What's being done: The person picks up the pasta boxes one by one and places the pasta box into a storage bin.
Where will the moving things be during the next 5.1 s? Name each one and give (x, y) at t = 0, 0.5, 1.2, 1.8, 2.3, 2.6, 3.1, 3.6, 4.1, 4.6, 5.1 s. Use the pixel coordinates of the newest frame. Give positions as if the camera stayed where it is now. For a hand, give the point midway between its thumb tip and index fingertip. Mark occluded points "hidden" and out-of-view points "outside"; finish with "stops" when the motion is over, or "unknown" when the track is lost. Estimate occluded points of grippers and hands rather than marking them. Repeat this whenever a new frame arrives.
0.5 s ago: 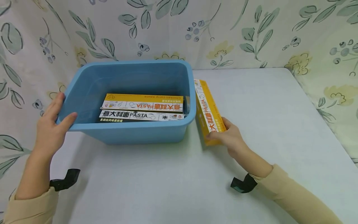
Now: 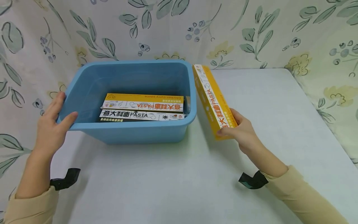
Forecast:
yellow and white pasta box: (214, 100) (218, 92) (214, 84) (207, 89) (200, 95) (195, 97) (184, 95) (176, 95) (167, 99) (159, 102) (150, 103)
right hand: (222, 119) (233, 111) (242, 105) (243, 103) (237, 102) (230, 103) (217, 96) (204, 94) (191, 95) (179, 96) (167, 95)

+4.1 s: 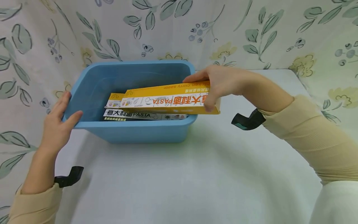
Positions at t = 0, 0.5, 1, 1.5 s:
yellow and white pasta box: (169, 99) (161, 102) (152, 102) (148, 100)
right hand: (193, 95) (181, 96) (169, 95) (166, 98)

